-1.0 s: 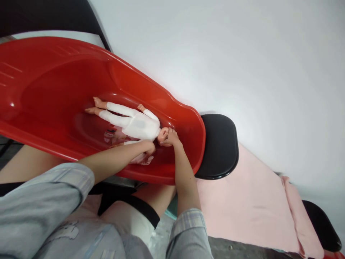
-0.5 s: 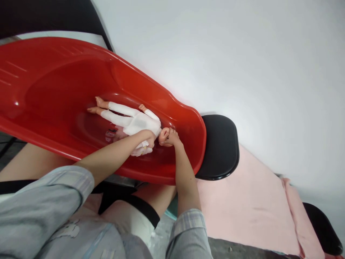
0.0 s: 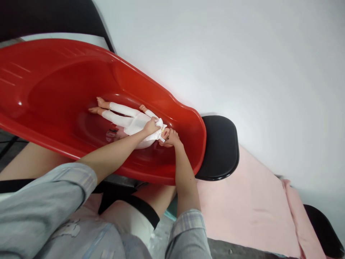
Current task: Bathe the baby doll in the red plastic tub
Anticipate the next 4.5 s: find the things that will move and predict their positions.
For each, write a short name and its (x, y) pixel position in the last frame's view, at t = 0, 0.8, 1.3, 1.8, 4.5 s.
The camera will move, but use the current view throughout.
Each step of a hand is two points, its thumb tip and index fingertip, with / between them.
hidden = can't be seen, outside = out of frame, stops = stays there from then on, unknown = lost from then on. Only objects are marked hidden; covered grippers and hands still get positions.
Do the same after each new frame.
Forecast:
white washcloth: (154, 135) (153, 138) (150, 144) (148, 139) (156, 157)
left hand: (159, 127)/(158, 120) (162, 136)/(162, 128) (154, 145)/(159, 138) (156, 132)/(157, 127) (148, 158)/(148, 163)
right hand: (161, 144)/(169, 128) (161, 145)/(169, 128) (161, 145)/(170, 128) (161, 145)/(169, 128) (163, 134)/(162, 125)

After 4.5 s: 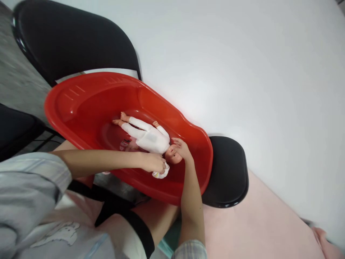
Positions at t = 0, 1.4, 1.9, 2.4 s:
white washcloth: (162, 171) (170, 145) (158, 133) (133, 129)
right hand: (171, 149)/(170, 140) (168, 149)/(170, 144) (152, 134)/(156, 129) (132, 130)/(135, 128)

